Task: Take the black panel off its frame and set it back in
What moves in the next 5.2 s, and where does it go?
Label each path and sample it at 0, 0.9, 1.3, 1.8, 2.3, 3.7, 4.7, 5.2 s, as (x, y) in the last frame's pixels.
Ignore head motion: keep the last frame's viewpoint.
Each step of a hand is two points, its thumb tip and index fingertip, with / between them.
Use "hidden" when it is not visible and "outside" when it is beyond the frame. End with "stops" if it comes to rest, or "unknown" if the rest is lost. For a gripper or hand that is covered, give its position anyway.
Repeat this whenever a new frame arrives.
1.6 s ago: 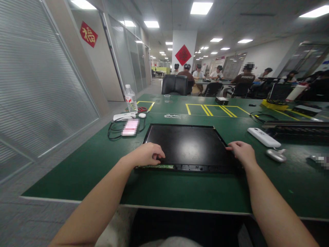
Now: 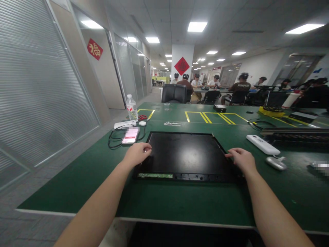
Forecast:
left hand: (150, 151)/(152, 151) (144, 152)/(142, 154) (143, 150)/(141, 151) (148, 144)/(142, 144) unknown

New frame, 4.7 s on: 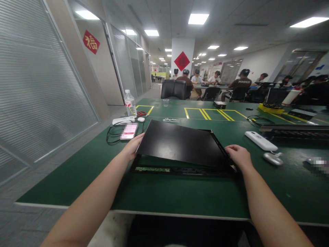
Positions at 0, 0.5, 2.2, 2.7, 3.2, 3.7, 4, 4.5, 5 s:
black flat panel: (181, 143) (181, 142) (186, 133) (193, 139) (215, 133) (240, 136) (255, 138) (249, 137) (244, 136)
left hand: (151, 138)/(151, 133) (147, 134)/(150, 131) (142, 134)/(146, 124) (148, 137)/(152, 134) (151, 142)/(151, 140) (153, 151)/(155, 148) stops
right hand: (227, 149)/(225, 150) (227, 150)/(225, 151) (232, 141)/(229, 137) (243, 143)/(237, 137) (250, 144)/(249, 135) unknown

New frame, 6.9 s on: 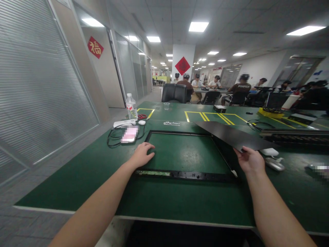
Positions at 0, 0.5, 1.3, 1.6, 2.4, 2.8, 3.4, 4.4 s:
black flat panel: (232, 134) (202, 128) (180, 138) (178, 139) (179, 143) (180, 143) (181, 144) (182, 148)
left hand: (153, 153)/(155, 149) (142, 133)/(144, 134) (137, 137)/(140, 132) (138, 138)/(142, 131) (142, 139)/(146, 132) (144, 141)/(148, 134) (147, 142)/(151, 135) (148, 146)/(150, 143)
right hand: (241, 145)/(249, 147) (240, 147)/(243, 140) (227, 153)/(221, 145) (227, 152)/(223, 147) (227, 151)/(226, 147) (228, 149)/(226, 148) (228, 150)/(227, 148) (228, 153)/(225, 151)

